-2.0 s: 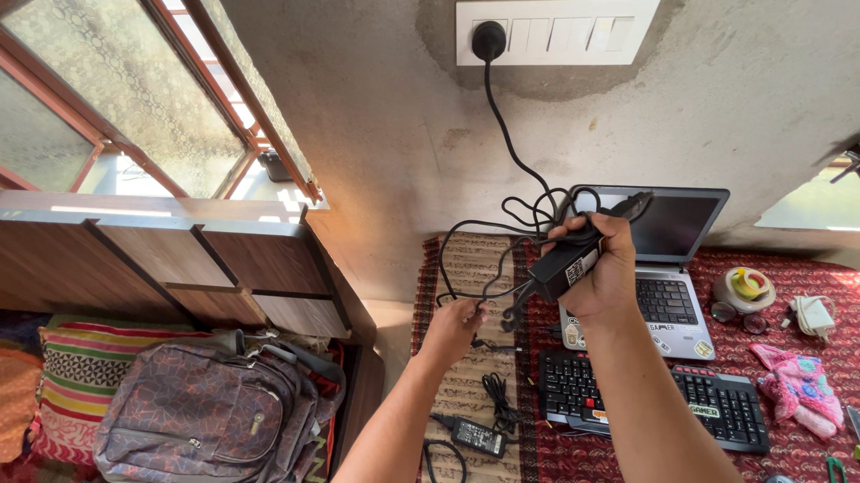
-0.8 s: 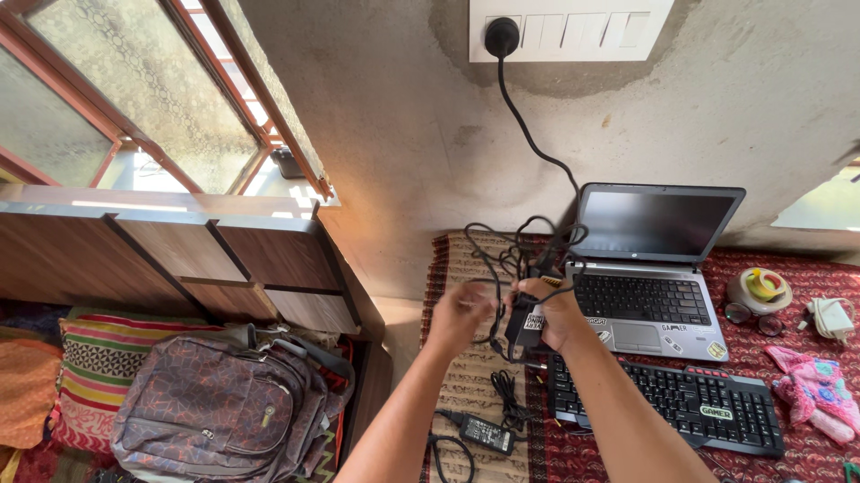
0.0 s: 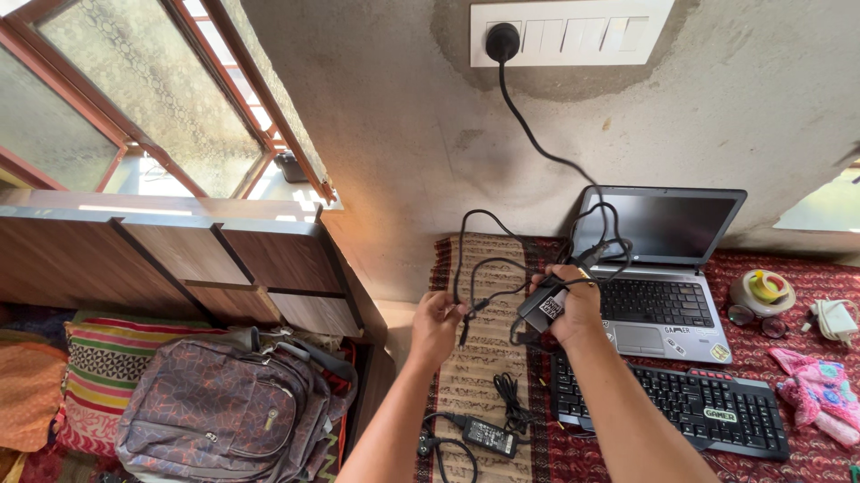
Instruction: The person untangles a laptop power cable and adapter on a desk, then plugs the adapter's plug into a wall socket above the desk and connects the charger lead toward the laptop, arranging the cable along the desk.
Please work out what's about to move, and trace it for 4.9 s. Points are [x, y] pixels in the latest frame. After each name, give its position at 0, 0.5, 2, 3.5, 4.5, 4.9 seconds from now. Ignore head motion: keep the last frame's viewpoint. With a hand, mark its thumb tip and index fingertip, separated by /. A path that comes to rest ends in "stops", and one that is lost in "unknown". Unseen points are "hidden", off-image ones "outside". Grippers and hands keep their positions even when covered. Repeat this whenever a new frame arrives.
black stickered laptop power adapter with cables: [544, 306] [530, 295] [503, 319] [386, 341] [462, 316] [477, 287]
left hand: [463, 305]/[461, 303] [467, 345]/[475, 340] [434, 307]/[455, 282] [355, 291]/[363, 293] [438, 280]/[440, 286] [438, 274]/[448, 279]
right hand: [554, 267]/[554, 271] [545, 259]/[543, 263] [468, 291]/[481, 283] [490, 287]/[507, 280] [538, 207]/[541, 203] [527, 218]/[529, 218]

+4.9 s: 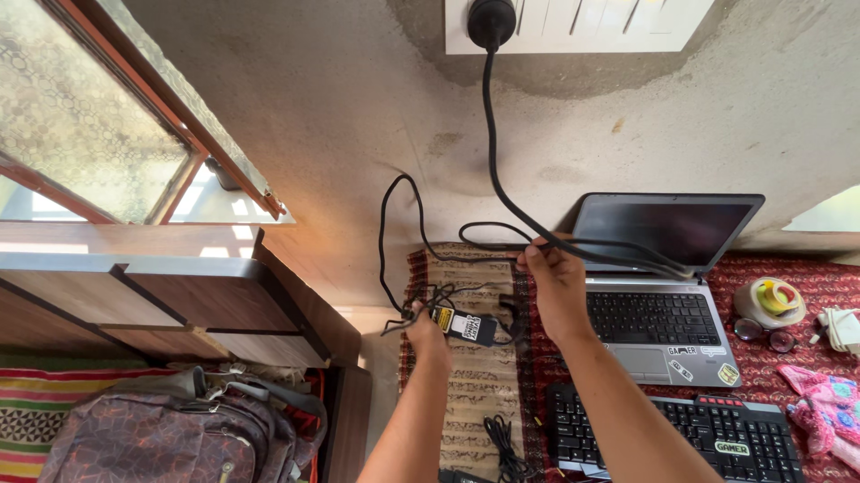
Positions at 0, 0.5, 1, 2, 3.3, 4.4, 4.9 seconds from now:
black stickered laptop power adapter with cables: [464, 325] [487, 351] [482, 369] [456, 408] [467, 363] stops
left hand: [415, 300]/[427, 304] [454, 338]/[455, 347] [409, 414]/[410, 411] [430, 338]/[440, 326] [412, 195]/[409, 204] [408, 248]/[403, 245] [412, 256]/[418, 249]
right hand: [527, 249]/[528, 250] [518, 267]/[520, 262] [508, 279]/[511, 277] [438, 317]/[442, 304] [424, 243]/[432, 213] [428, 244]/[423, 231] [471, 282]/[463, 282]

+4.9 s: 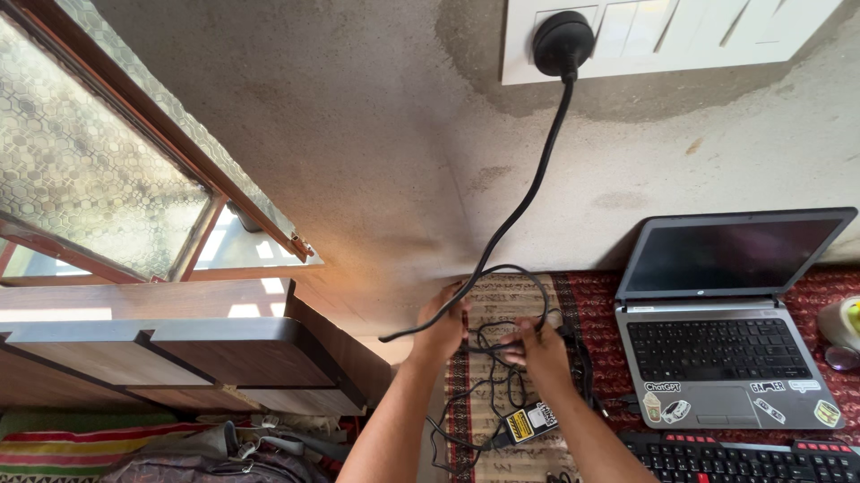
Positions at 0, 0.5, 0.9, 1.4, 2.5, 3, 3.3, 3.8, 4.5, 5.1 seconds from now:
black stickered laptop power adapter with cables: [531, 421] [546, 433] [572, 456] outside outside outside outside outside [565, 429] [590, 408]
left hand: [458, 301]/[462, 291] [517, 328]/[505, 310] [600, 371]/[593, 337] [652, 424]/[629, 406] [704, 421]/[708, 381] [574, 397]/[524, 328] [556, 400]/[491, 326] [498, 388]/[480, 373] [488, 400]/[474, 399] [542, 357]/[538, 356]
right hand: [523, 324]/[513, 323] [611, 294]/[586, 290] [667, 314]/[609, 310] [789, 310]/[750, 337] [710, 398]/[704, 363] [774, 372]/[758, 341] [812, 384]/[789, 348] [773, 372]/[751, 343] [660, 367]/[651, 359] [584, 451]/[611, 394]

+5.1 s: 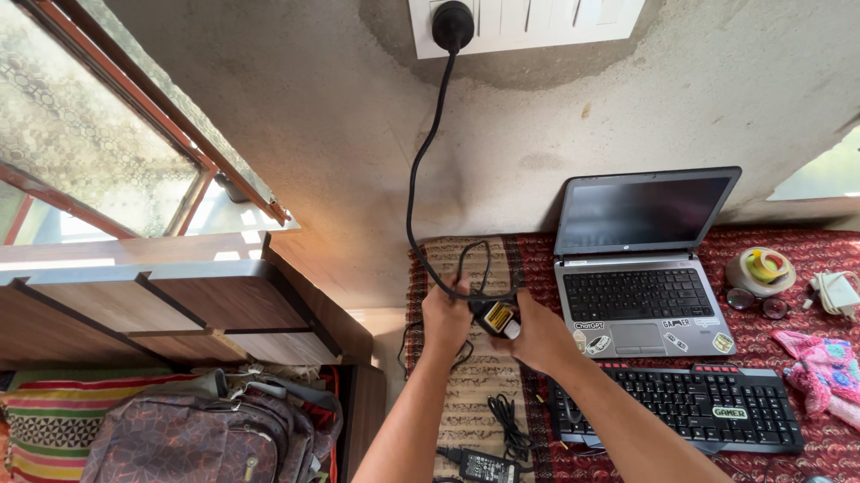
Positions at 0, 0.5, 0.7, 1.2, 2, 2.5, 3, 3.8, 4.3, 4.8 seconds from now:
black stickered laptop power adapter with cables: [500, 319] [516, 282] [507, 283] [487, 273] [437, 286] [436, 280] [453, 291] [447, 284] stops
left hand: [464, 281]/[465, 285] [475, 337]/[450, 291] [471, 342]/[455, 296] [474, 355]/[476, 335] [492, 387]/[492, 371] [480, 358]/[478, 354] [449, 346]/[438, 318] [450, 317]/[447, 318] [433, 314]/[427, 310] [449, 312]/[449, 300]
right hand: [491, 347]/[517, 308] [497, 285]/[521, 267] [487, 279]/[516, 272] [463, 264]/[494, 262] [435, 272]/[451, 269] [449, 273]/[455, 275] [465, 315]/[480, 308] [472, 334]/[468, 323] [519, 337]/[517, 337] [472, 292]/[478, 289]

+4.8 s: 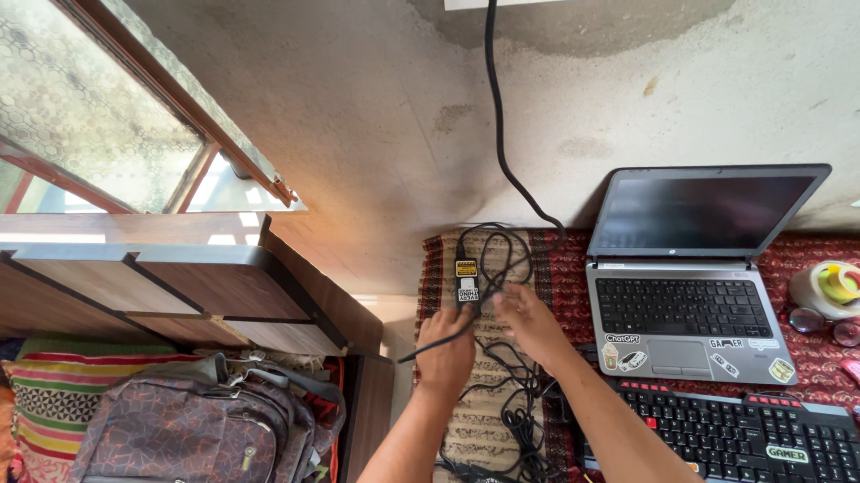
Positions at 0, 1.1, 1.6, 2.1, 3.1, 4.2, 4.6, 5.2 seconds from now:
black stickered laptop power adapter with cables: [466, 286] [472, 303] [471, 326] [466, 320] [466, 325] [470, 317] stops
left hand: [469, 320]/[469, 306] [457, 290]/[459, 264] [466, 288]/[481, 275] [393, 307]/[408, 293] [465, 339]/[445, 291] [502, 413]/[531, 378] [475, 414]/[494, 367] [418, 382]/[389, 331]
right hand: [497, 297]/[503, 293] [540, 297]/[560, 274] [525, 277]/[537, 271] [555, 248]/[585, 218] [662, 233]/[637, 223] [561, 280]/[555, 281] [559, 311]/[593, 322] [561, 289]/[557, 300]

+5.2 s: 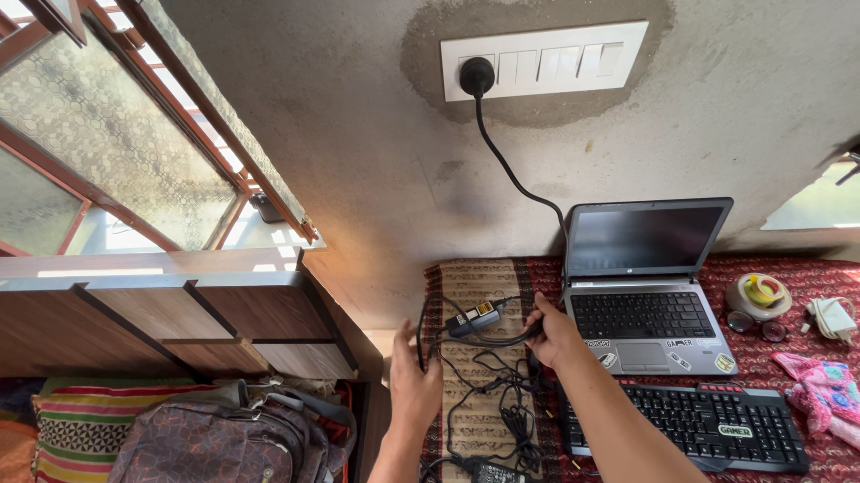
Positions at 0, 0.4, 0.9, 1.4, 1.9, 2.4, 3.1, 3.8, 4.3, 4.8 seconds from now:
black stickered laptop power adapter with cables: [473, 318] [479, 310] [470, 319] [482, 319] [501, 321] [494, 345] [493, 356] [467, 354] [479, 351] [479, 349]
left hand: [432, 360]/[408, 323] [513, 363]/[487, 310] [507, 346]/[494, 329] [498, 350]/[495, 331] [486, 317]/[486, 311] [448, 316]/[457, 305] [381, 280]/[398, 294] [285, 260]/[306, 272] [335, 287]/[325, 278] [445, 327]/[426, 284]
right hand: [538, 296]/[536, 305] [531, 280]/[525, 298] [553, 278]/[517, 292] [539, 284]/[527, 291] [540, 282]/[532, 300] [587, 216]/[558, 210] [493, 263]/[479, 251] [445, 358]/[454, 356] [466, 246]/[456, 267] [459, 262]/[446, 275]

